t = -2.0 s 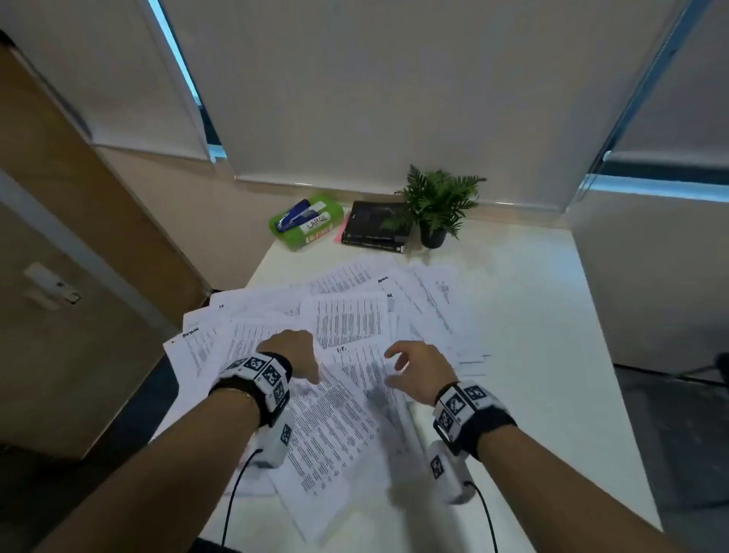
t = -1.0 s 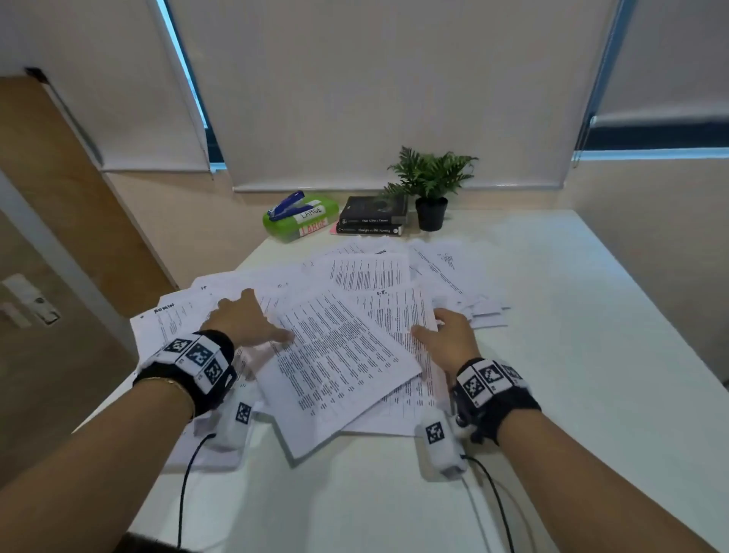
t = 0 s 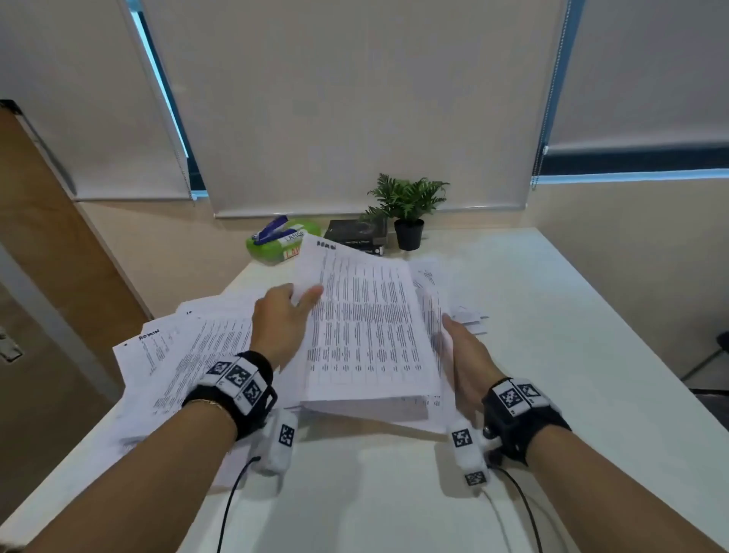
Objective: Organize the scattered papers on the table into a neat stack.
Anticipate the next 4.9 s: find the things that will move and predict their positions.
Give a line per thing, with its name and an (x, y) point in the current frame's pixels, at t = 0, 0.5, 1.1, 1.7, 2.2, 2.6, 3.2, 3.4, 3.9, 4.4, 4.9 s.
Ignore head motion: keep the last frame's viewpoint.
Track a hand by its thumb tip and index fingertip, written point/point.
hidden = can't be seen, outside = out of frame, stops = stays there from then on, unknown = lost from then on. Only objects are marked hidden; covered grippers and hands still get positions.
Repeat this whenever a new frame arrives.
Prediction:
thin bunch of printed sheets: (367, 333) (409, 346) (417, 344) (419, 362) (434, 386) (421, 396) (517, 408) (549, 416) hidden hidden hidden
printed sheet marked I.T.: (336, 302) (330, 317) (332, 306) (381, 300) (383, 332) (416, 335) (522, 347) (551, 351) (581, 338) stops
printed sheet marked ADMIN: hidden hidden hidden hidden (316, 324) (321, 345) (324, 305) (360, 281) (437, 312) (439, 338) (439, 338)
bunch of printed sheets: hidden hidden hidden hidden hidden hidden (356, 375) (356, 375) (356, 375) (342, 344) (317, 281)
left hand: (318, 281)/(302, 311) (328, 327)/(285, 322) (316, 317)/(305, 322) (364, 311)/(354, 314) (330, 341)/(310, 335) (324, 347)/(280, 336) (289, 296)/(278, 307) (321, 275)/(317, 281) (393, 300)/(392, 300) (329, 353)/(287, 347) (268, 266)/(256, 272)
right hand: (439, 320)/(421, 323) (436, 340)/(452, 298) (439, 335)/(435, 315) (457, 301)/(434, 320) (436, 315)/(437, 313) (446, 344)/(440, 310) (572, 357)/(552, 321) (607, 358)/(580, 326) (487, 311)/(484, 314) (470, 346)/(484, 314) (473, 346)/(487, 296)

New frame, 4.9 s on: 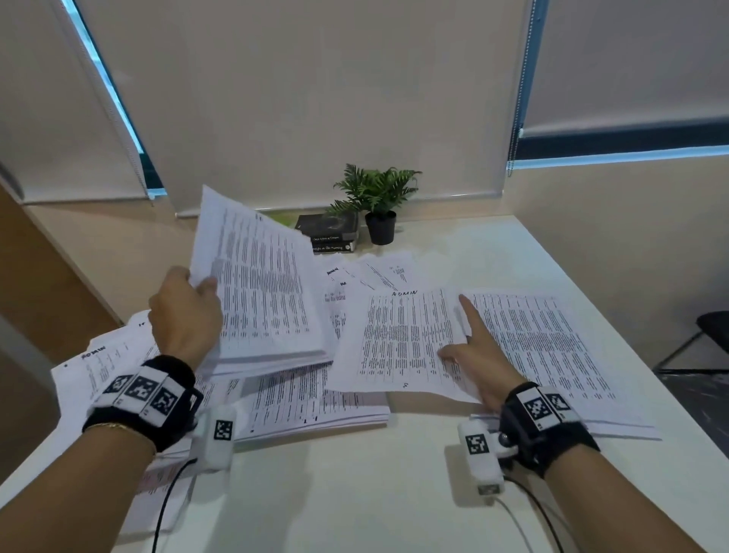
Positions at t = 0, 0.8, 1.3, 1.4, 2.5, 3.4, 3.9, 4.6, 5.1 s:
bunch of printed sheets: (262, 291) (299, 232) (399, 344) (404, 344) (523, 360) (568, 351) (568, 351) hidden hidden
thick bunch of printed sheets: (302, 399) (302, 399) (302, 399) (302, 399) (290, 340) (391, 365) (427, 342) (494, 354) (494, 348)
printed sheet: (151, 385) (151, 385) (151, 385) (151, 385) (151, 385) (151, 385) (151, 385) (176, 366) (203, 370)
left hand: (208, 276)/(196, 282) (240, 250)/(238, 261) (356, 358)/(331, 332) (366, 360)/(346, 338) (240, 322)/(237, 336) (353, 351)/(329, 323) (286, 331)/(270, 322) (193, 391)/(153, 409) (213, 381)/(193, 378)
right hand: (440, 352)/(455, 296) (440, 355)/(424, 333) (431, 323)/(456, 305) (426, 339)/(456, 302) (589, 361)/(564, 325) (420, 347)/(452, 299) (470, 318)/(483, 285) (550, 351)/(550, 309) (381, 355)/(382, 334)

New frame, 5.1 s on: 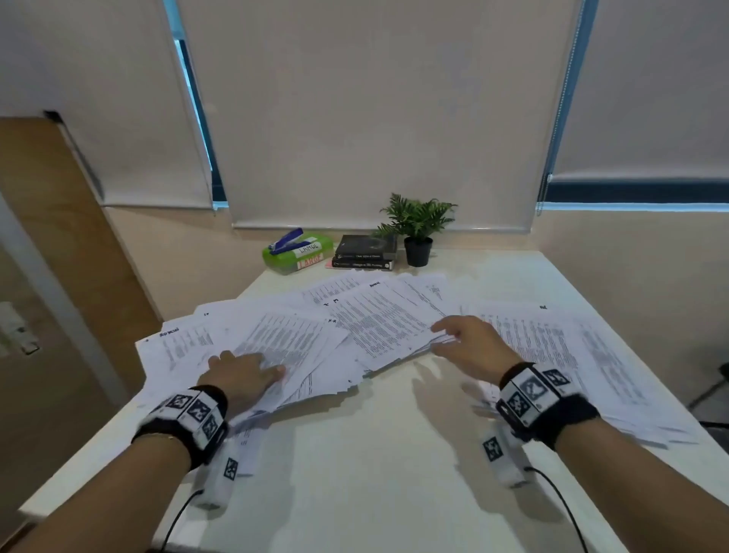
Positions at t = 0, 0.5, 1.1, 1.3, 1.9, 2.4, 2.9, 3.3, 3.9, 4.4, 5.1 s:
printed sheet: (279, 348) (273, 361) (356, 350) (367, 361) (368, 370) (389, 394) hidden hidden hidden hidden hidden
few printed sheets marked I.T.: hidden hidden (267, 366) (266, 370) (271, 253) (358, 354) (361, 366) (365, 369) (360, 369) (359, 389) hidden
few printed sheets: hidden hidden hidden hidden hidden hidden (277, 366) (279, 367) (250, 252) (318, 277) (369, 358)
left hand: (280, 362)/(257, 360) (256, 374)/(224, 378) (269, 348)/(229, 346) (269, 365)/(214, 353) (230, 250)/(224, 265) (327, 351)/(308, 335) (282, 364)/(256, 359) (295, 367)/(270, 360) (223, 233)/(209, 228) (282, 266)/(275, 261) (302, 357)/(260, 355)
right hand: (431, 349)/(430, 334) (324, 362)/(342, 366) (386, 352)/(388, 333) (400, 361)/(394, 340) (396, 365)/(386, 346) (406, 313)/(399, 343) (403, 363)/(399, 345) (404, 359)/(403, 339) (397, 358)/(392, 346) (411, 316)/(388, 341) (405, 357)/(411, 336)

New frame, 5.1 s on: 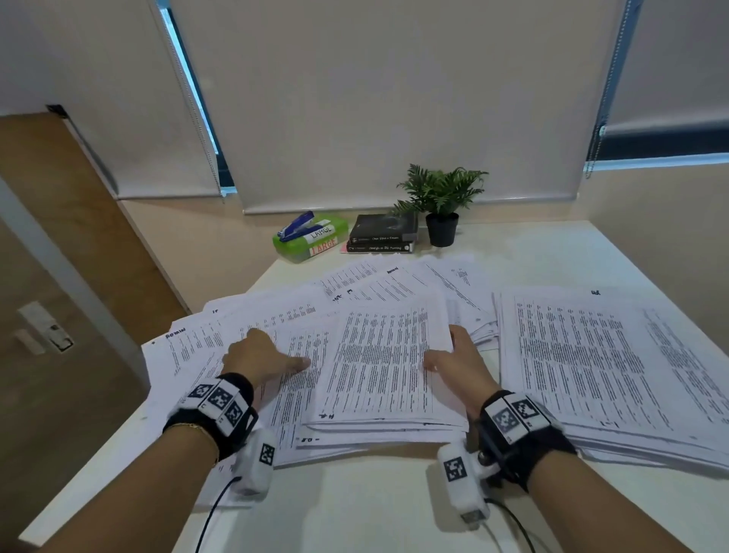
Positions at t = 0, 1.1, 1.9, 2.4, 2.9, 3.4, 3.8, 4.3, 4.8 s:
printed sheet marked Admin: (290, 388) (250, 274) (382, 367) (387, 371) (386, 372) (410, 412) hidden hidden hidden
printed sheet: hidden (287, 386) (287, 386) (286, 379) (235, 251) (382, 354) (383, 364) (406, 357) (557, 362)
bunch of printed sheets marked Admin: hidden hidden hidden hidden (271, 351) (271, 351) (279, 355) (264, 353) (308, 287)
left hand: (311, 361)/(266, 360) (208, 256)/(204, 267) (317, 324)/(300, 314) (290, 351)/(259, 333) (220, 246)/(190, 226) (348, 333)/(313, 294) (277, 360)/(225, 346) (251, 341)/(244, 339) (275, 268)/(276, 272)
right hand: (427, 362)/(434, 336) (431, 367)/(421, 337) (427, 366)/(421, 355) (431, 362)/(421, 333) (435, 371)/(419, 344) (441, 310)/(419, 325) (430, 371)/(432, 333) (465, 361)/(437, 319) (634, 348)/(597, 339)

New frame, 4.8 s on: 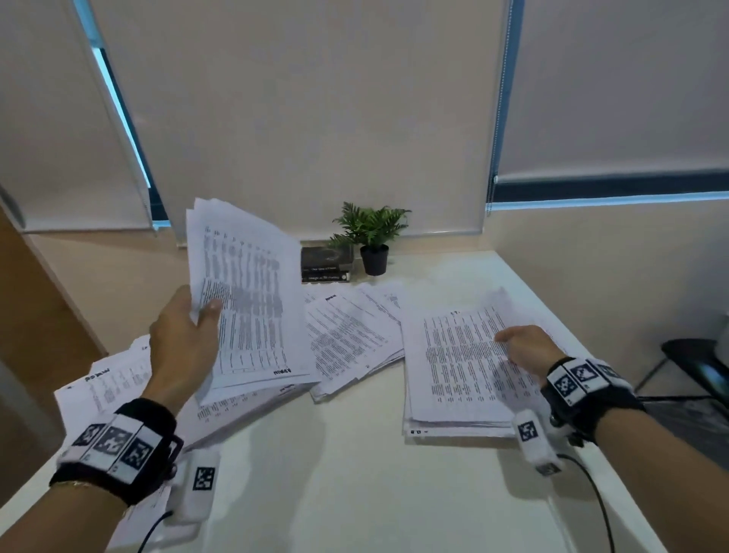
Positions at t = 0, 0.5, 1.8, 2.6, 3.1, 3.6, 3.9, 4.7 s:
printed sheet: (467, 365) (484, 359) hidden hidden hidden hidden hidden hidden
bunch of printed sheets marked Admin: (248, 299) (348, 278) (484, 353) (487, 331) (487, 331) hidden hidden hidden
bunch of printed sheets: (347, 333) (347, 333) (347, 333) (354, 321) (390, 350) (469, 356) (474, 359) (477, 359)
bunch of printed sheets: hidden hidden (219, 363) (219, 363) (219, 363) (236, 356) (291, 366) (327, 394)
left hand: (215, 295)/(216, 299) (281, 287)/(285, 277) (366, 385)/(332, 338) (315, 328)/(319, 342) (298, 393)/(285, 362) (278, 351)/(263, 378) (283, 309)/(281, 340) (300, 392)/(268, 375)
right hand: (520, 348)/(496, 344) (486, 336)/(501, 312) (543, 361)/(537, 341) (413, 317)/(400, 353) (428, 348)/(424, 328) (511, 363)/(528, 337) (498, 351)/(516, 318) (377, 380)/(377, 348)

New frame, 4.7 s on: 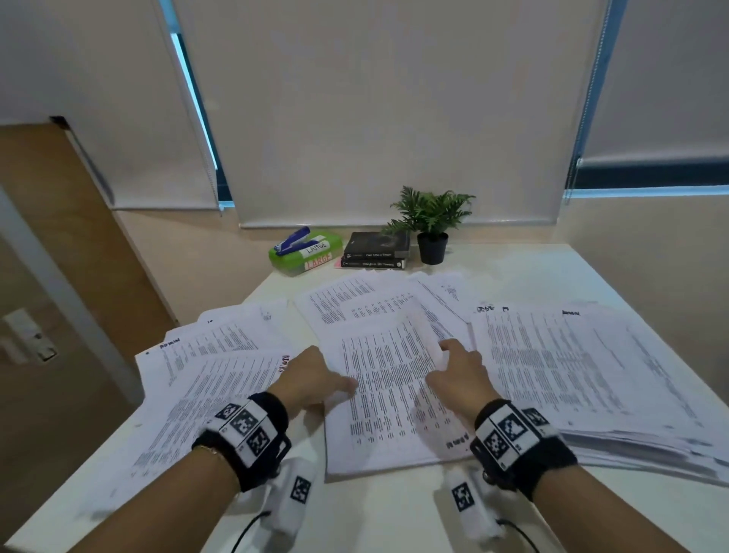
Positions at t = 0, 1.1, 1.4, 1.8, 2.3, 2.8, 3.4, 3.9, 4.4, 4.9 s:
bunch of printed sheets: (387, 390) (583, 361) (611, 364) (623, 360) (636, 323) (636, 323) hidden hidden hidden hidden
printed sheet: hidden (408, 324) (411, 326) (413, 323) (406, 290) (493, 342) (558, 369) (574, 351) stops
loose pile of printed sheets: (359, 299) (359, 299) (359, 299) (359, 299) (359, 299) (359, 299) (390, 305) (389, 324) (374, 321) (372, 326)
left hand: (355, 381)/(324, 361) (411, 341)/(355, 330) (403, 358)/(376, 356) (445, 373)/(416, 340) (370, 309)/(373, 324) (450, 372)/(471, 363) (367, 343)/(370, 347) (353, 324)/(339, 323) (365, 342)/(332, 333) (363, 338)/(335, 329)
right hand: (435, 378)/(436, 343) (607, 363)/(607, 357) (619, 371)/(635, 345) (643, 373)/(640, 357) (575, 344)/(595, 321) (506, 329)/(507, 328) (617, 368)/(633, 334) (440, 316)/(452, 295) (417, 315)/(450, 296) (393, 318)/(427, 308)

